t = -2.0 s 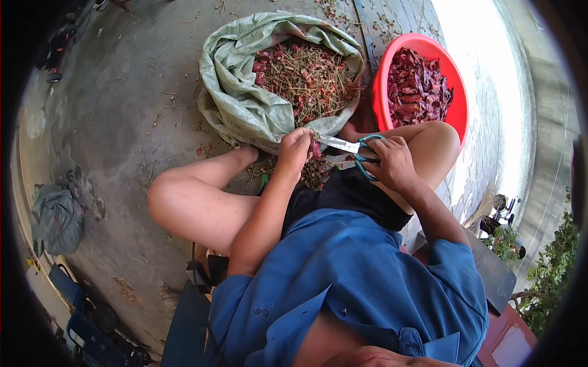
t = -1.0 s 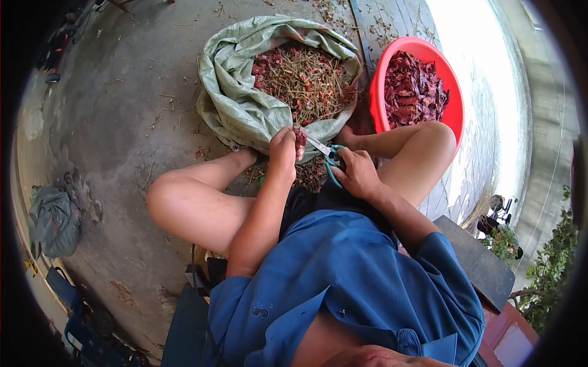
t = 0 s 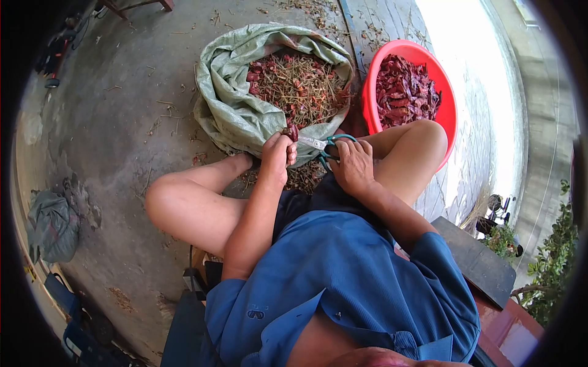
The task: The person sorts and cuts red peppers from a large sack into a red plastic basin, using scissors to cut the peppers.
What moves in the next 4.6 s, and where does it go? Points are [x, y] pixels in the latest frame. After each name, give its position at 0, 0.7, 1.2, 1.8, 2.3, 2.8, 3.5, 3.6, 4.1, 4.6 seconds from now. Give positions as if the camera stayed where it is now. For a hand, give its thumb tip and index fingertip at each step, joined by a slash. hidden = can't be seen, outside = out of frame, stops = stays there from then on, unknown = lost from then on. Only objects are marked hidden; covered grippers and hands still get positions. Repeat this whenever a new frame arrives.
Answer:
teal-handled scissors: [323, 146] [329, 142] [328, 134] [325, 131] [344, 129] [334, 104] [327, 94] stops
dark red dried pepper: [291, 132] [294, 130] [294, 130] [293, 132] [315, 120] hidden hidden hidden hidden hidden
left hand: [290, 137]/[292, 139] [296, 137]/[297, 141] [298, 140]/[298, 141] [300, 141]/[305, 139] [305, 141]/[310, 140] [305, 140]/[311, 140] [301, 140]/[305, 139] [303, 138]/[307, 138] [304, 140]/[309, 139] [288, 134]/[292, 133]
right hand: [332, 161]/[338, 144] [335, 157]/[345, 136] [337, 150]/[343, 129] [335, 137]/[344, 127] [347, 139]/[360, 133] [336, 115]/[346, 110] [314, 113]/[318, 105] [324, 101]/[326, 97] [326, 90]/[331, 85] [249, 107]/[245, 108]

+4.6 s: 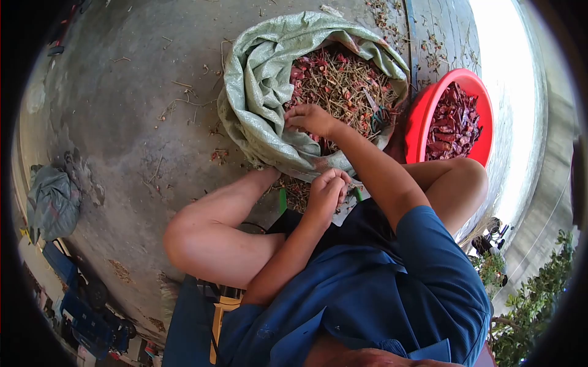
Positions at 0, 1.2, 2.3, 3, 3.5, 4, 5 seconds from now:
small dried red pepper: hidden [363, 100] [368, 168] [363, 162] [373, 191] [351, 211] [374, 192]
left hand: [342, 183]/[347, 183] [361, 194]/[365, 195] unknown
right hand: [292, 122]/[285, 120] [364, 102]/[360, 99] [366, 171]/[362, 169] [365, 161]/[360, 163] [379, 190]/[374, 187] [360, 215]/[356, 212] [379, 192]/[376, 196]

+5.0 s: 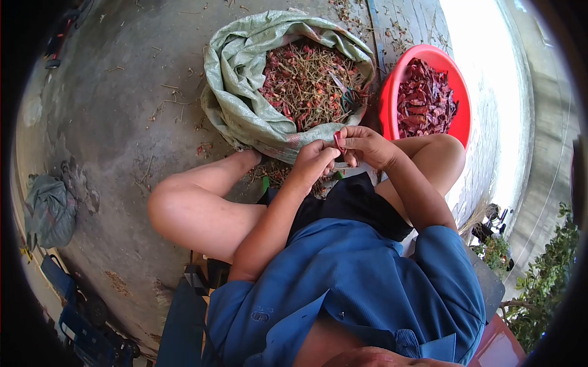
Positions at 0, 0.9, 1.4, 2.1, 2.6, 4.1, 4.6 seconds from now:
teal-handled scissors: [345, 91] [345, 91] [345, 91] [345, 91] [347, 90] [363, 127] [341, 181]
small dried red pepper: [337, 141] [314, 140] [311, 139] [316, 146] [325, 144] [323, 144] [320, 144]
left hand: [336, 150]/[337, 154] [311, 139]/[320, 138] [315, 141]/[319, 135] [322, 148]/[322, 144] [320, 145]/[323, 142] stops
right hand: [342, 140]/[340, 144] [316, 143]/[329, 141] [318, 137]/[323, 139] [333, 154]/[322, 154] [354, 108]/[360, 103] [355, 149]/[361, 137] [336, 205]/[338, 189]

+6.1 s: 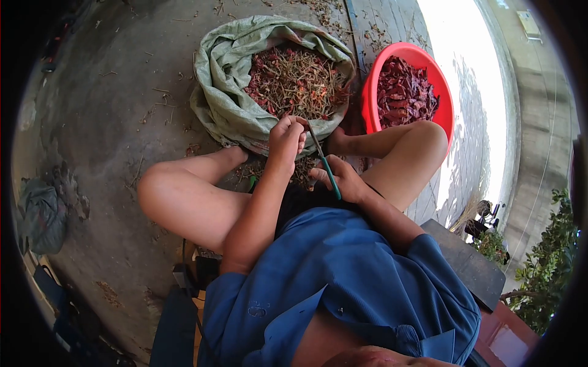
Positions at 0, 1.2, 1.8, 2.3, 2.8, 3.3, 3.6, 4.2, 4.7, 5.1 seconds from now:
teal-handled scissors: [323, 160] [335, 134] [344, 104] [430, 85] [292, 99] [288, 98] [281, 92] [269, 93] [350, 69] [368, 82]
small dried red pepper: [305, 128] [307, 128] [319, 130] hidden hidden hidden hidden hidden hidden hidden
dried red pepper piece: hidden hidden hidden hidden hidden hidden hidden hidden [328, 86] [356, 88]
left hand: [301, 126]/[305, 124] [302, 126]/[306, 125] [313, 128]/[317, 128] [311, 130]/[315, 128] [303, 131]/[307, 131] [298, 130]/[304, 129] [298, 128]/[304, 127] [294, 128]/[299, 126] [306, 133]/[312, 132] [310, 135]/[315, 135]
right hand: [313, 173]/[325, 174] [318, 153]/[326, 157] [325, 126]/[334, 119] [415, 98]/[423, 99] [289, 114]/[298, 112] [282, 112]/[295, 113] [278, 104]/[288, 103] [271, 103]/[281, 101] [341, 79]/[341, 81] [354, 84]/[358, 87]

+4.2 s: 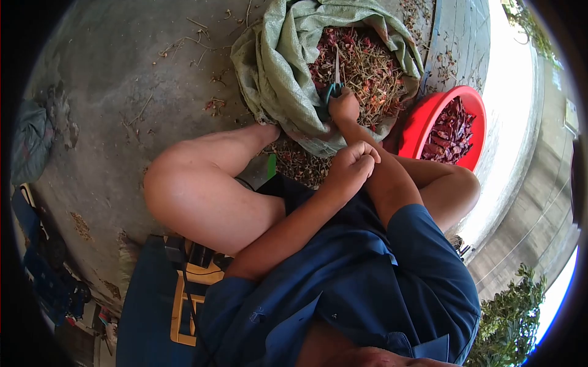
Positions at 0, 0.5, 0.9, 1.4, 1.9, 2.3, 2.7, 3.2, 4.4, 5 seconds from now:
teal-handled scissors: [335, 83] [436, 110] [441, 127] [337, 73] [393, 106] [395, 108] [390, 116] [380, 116] [391, 113] [387, 106]
dried red pepper piece: hidden [404, 113] [426, 126] hidden hidden hidden hidden hidden hidden hidden
left hand: [370, 160]/[376, 162] [381, 174]/[386, 176] [381, 175]/[386, 177] [368, 160]/[375, 162] [379, 169]/[385, 171] stops
right hand: [331, 93]/[341, 94] [422, 115]/[419, 114] [428, 122]/[428, 125] [320, 84]/[333, 87] [373, 110]/[377, 109] [381, 111]/[387, 118] [378, 123]/[395, 129] [371, 124]/[389, 128] [381, 122]/[393, 128] [380, 115]/[387, 117]

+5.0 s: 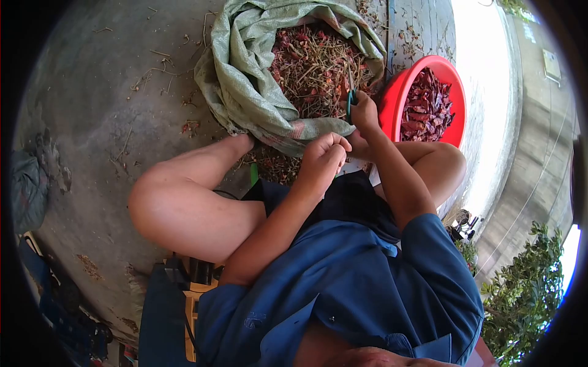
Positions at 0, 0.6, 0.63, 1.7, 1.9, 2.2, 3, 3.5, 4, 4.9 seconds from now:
teal-handled scissors: [351, 92] [330, 89] [317, 88] [290, 95] [301, 97] [287, 98] [306, 96] [358, 86] [372, 103] [347, 150]
dried red pepper with stem: hidden hidden hidden hidden hidden hidden hidden [338, 96] [348, 117] [337, 164]
left hand: [343, 151]/[348, 150] [342, 154]/[348, 153] [341, 153]/[347, 153] [334, 149]/[340, 148] [337, 150]/[344, 150] [334, 149]/[341, 149] [340, 151]/[346, 150] [343, 158]/[349, 158] [341, 155]/[345, 156] [330, 144]/[337, 147]
right hand: [346, 102]/[353, 103] [321, 100]/[329, 99] [307, 100]/[316, 98] [291, 107]/[298, 105] [292, 111]/[304, 107] [286, 111]/[296, 108] [297, 113]/[307, 106] [344, 92]/[344, 91] [360, 119]/[360, 110] [347, 168]/[348, 157]

